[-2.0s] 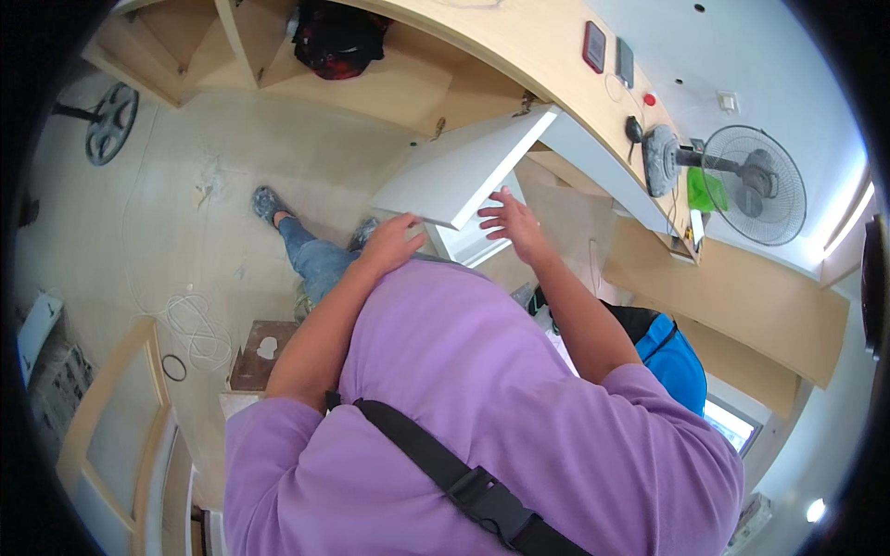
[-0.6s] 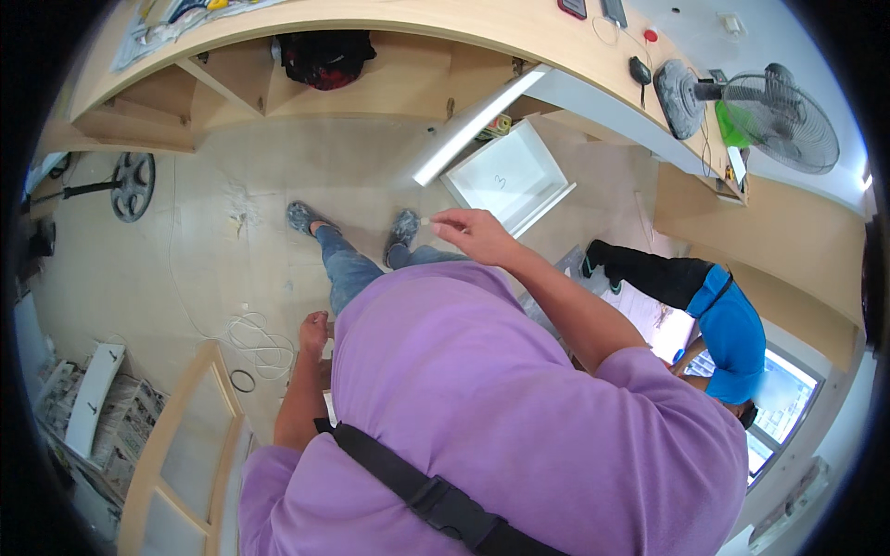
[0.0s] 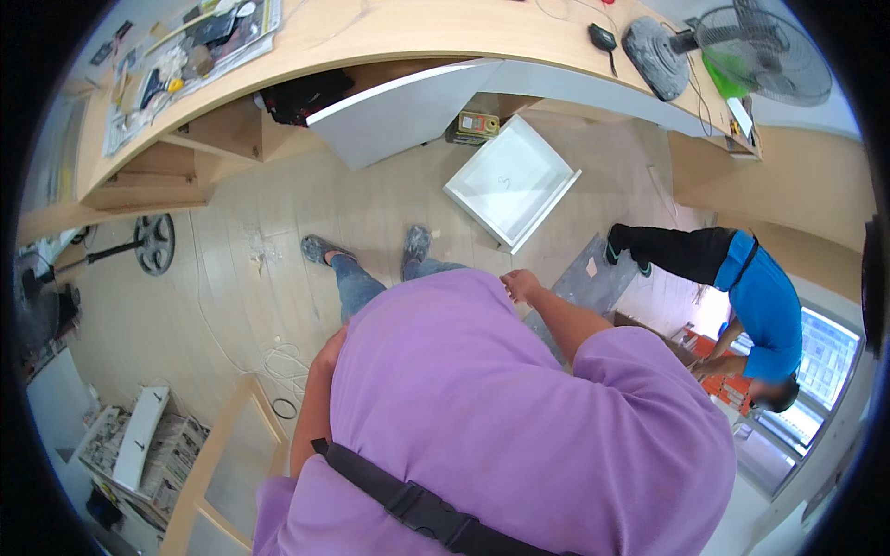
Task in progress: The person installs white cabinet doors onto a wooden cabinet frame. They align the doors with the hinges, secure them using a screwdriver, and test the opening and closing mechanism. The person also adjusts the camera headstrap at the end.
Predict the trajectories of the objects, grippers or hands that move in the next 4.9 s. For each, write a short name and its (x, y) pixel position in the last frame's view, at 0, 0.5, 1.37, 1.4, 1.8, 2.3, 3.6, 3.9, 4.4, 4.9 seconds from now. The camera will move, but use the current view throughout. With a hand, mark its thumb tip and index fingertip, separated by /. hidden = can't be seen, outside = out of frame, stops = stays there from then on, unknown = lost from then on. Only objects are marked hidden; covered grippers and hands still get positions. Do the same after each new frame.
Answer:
left hand: (350, 318)/(364, 323) (354, 308)/(362, 321) (352, 311)/(345, 324) (350, 308)/(343, 322) (257, 310)/(266, 309) (97, 381)/(104, 376) (139, 390)/(148, 402) (218, 354)/(213, 347) (167, 361)/(173, 359) (181, 349)/(190, 347)
right hand: (499, 276)/(502, 287) (476, 265)/(464, 273) (476, 264)/(476, 274) (475, 262)/(475, 272) (431, 227)/(435, 228) (306, 192)/(314, 192) (217, 177)/(226, 178) (173, 215)/(182, 213) (158, 224)/(167, 220) (177, 229)/(185, 224)

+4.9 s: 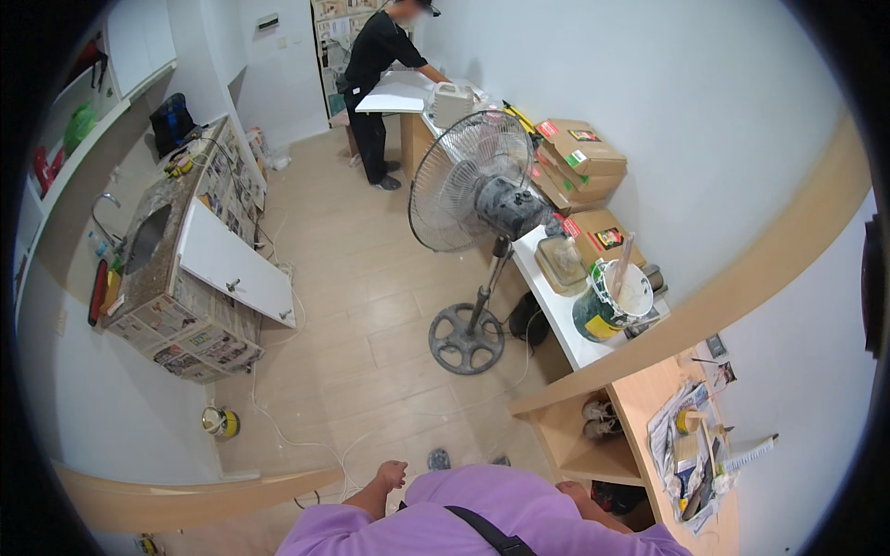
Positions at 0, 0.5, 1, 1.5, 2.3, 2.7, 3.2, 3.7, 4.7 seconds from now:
left hand: (409, 462)/(408, 465) (404, 453)/(404, 455) (404, 469)/(404, 471) (395, 443)/(397, 442) (443, 482)/(436, 476) (446, 541)/(441, 532) (530, 521)/(521, 513) (483, 540)/(470, 525) (603, 452)/(592, 439)
right hand: (559, 488)/(557, 487) (562, 483)/(559, 485) (558, 492)/(556, 493) (559, 499)/(557, 505) outside outside outside outside outside

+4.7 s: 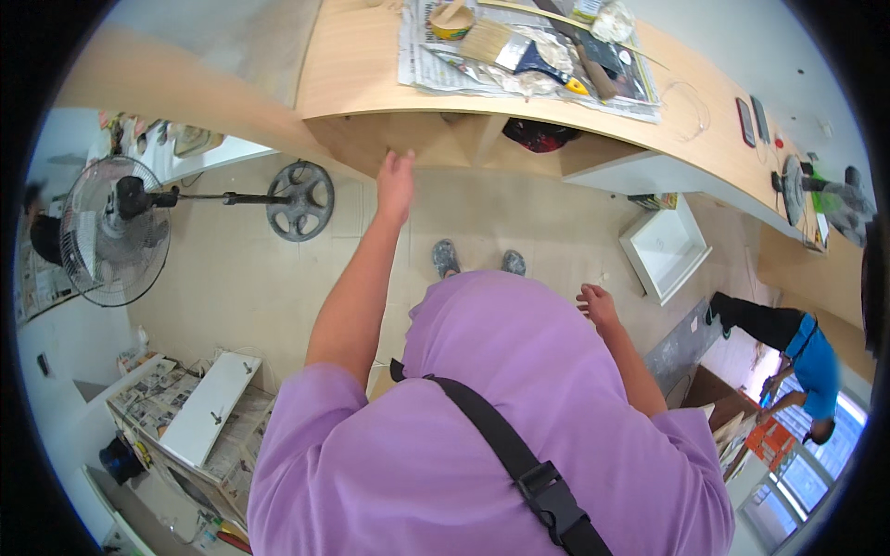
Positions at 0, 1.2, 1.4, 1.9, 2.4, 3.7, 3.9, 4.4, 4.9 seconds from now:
left hand: (411, 154)/(399, 153) (352, 108)/(371, 109) (397, 99)/(416, 103) (308, 97)/(318, 91) (308, 95)/(324, 87) (297, 125)/(319, 118) (340, 124)/(361, 122) (300, 124)/(323, 120) (487, 173)/(493, 181)
right hand: (585, 290)/(582, 289) (610, 312)/(606, 310) (607, 337)/(602, 336) (589, 363)/(584, 362) (608, 344)/(603, 342) (622, 194)/(621, 187) (629, 141)/(625, 134) (627, 140)/(620, 134) (584, 155)/(577, 143)

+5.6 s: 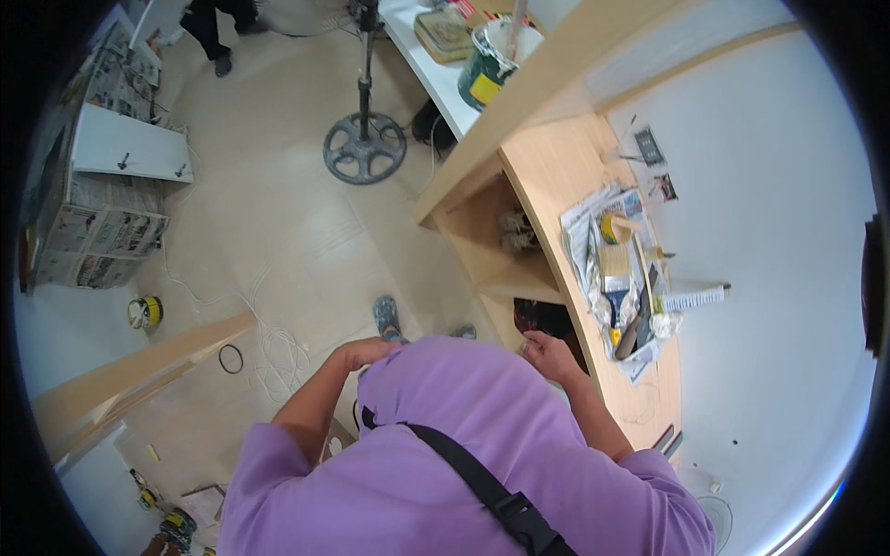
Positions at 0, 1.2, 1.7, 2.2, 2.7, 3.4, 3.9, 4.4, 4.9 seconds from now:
white cabinet door: hidden (99, 64) (113, 150) (326, 270) (481, 335) (487, 367) (480, 357) stops
right hand: (527, 347)/(531, 336) (508, 331)/(510, 319) (449, 353)/(454, 344) (451, 257)/(488, 211) (557, 284)/(547, 262) (565, 313)/(557, 286) (555, 308)/(550, 285) stops

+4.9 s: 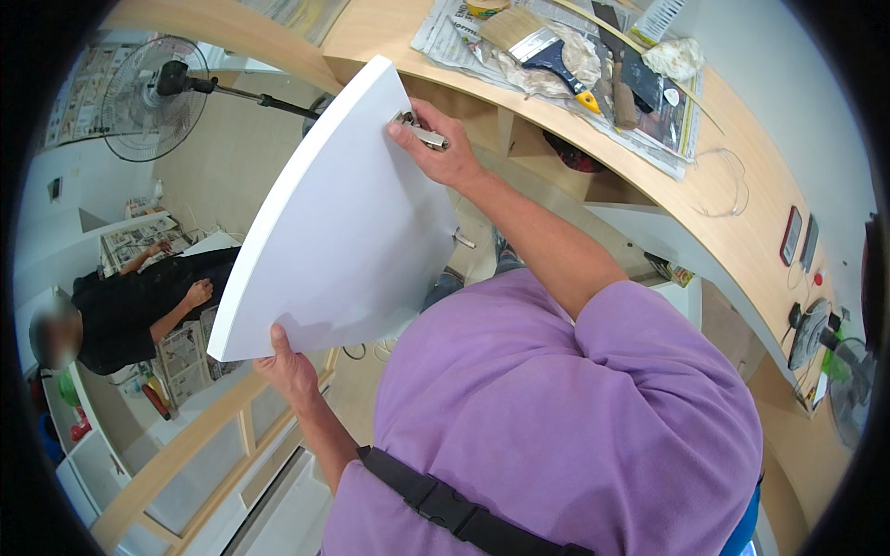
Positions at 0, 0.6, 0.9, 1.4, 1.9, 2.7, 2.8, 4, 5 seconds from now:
white cabinet door: (343, 229) (331, 246) (338, 248) (359, 243) (378, 242) (427, 246) (427, 244) (398, 235) (428, 233)
left hand: (273, 326)/(270, 314) (264, 340)/(255, 324) (268, 343)/(258, 326) (270, 354)/(261, 337) (264, 367)/(248, 328) (362, 327)/(350, 308) (365, 327)/(352, 308) (374, 327)/(357, 318) (401, 313)/(384, 302)
right hand: (392, 130)/(398, 108) (411, 115)/(397, 115) (416, 116)/(400, 115) (429, 119)/(414, 117) (497, 95)/(439, 127) (482, 158)/(456, 178) (480, 159)/(455, 179) (490, 218)/(480, 200) (480, 188)/(475, 188)

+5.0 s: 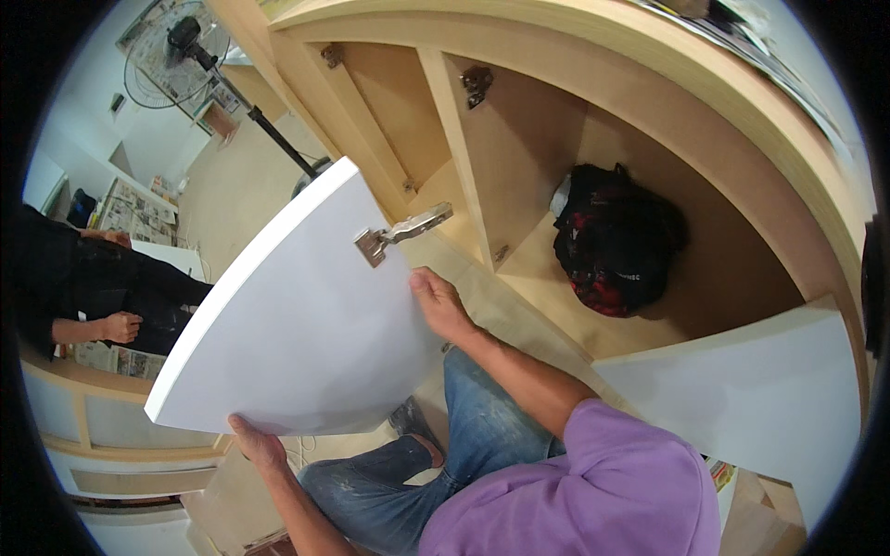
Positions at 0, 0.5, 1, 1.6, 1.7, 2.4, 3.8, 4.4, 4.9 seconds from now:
white cabinet door: (306, 320) (344, 275) (353, 244) (355, 240) (357, 236) (362, 236) (324, 232) (314, 241) (310, 240)
left hand: (224, 415)/(227, 393) (227, 370)/(243, 351) (240, 336)/(255, 312) (255, 338)/(267, 318) (257, 338)/(270, 317) (259, 333)/(272, 311) (239, 356)/(254, 328) (235, 374)/(247, 341) (226, 371)/(239, 336)
right hand: (413, 277)/(412, 279) (468, 150)/(459, 164) (485, 95)/(475, 116) (474, 109)/(471, 123) (477, 105)/(474, 118) (494, 90)/(474, 120) (504, 260)/(498, 267) stops

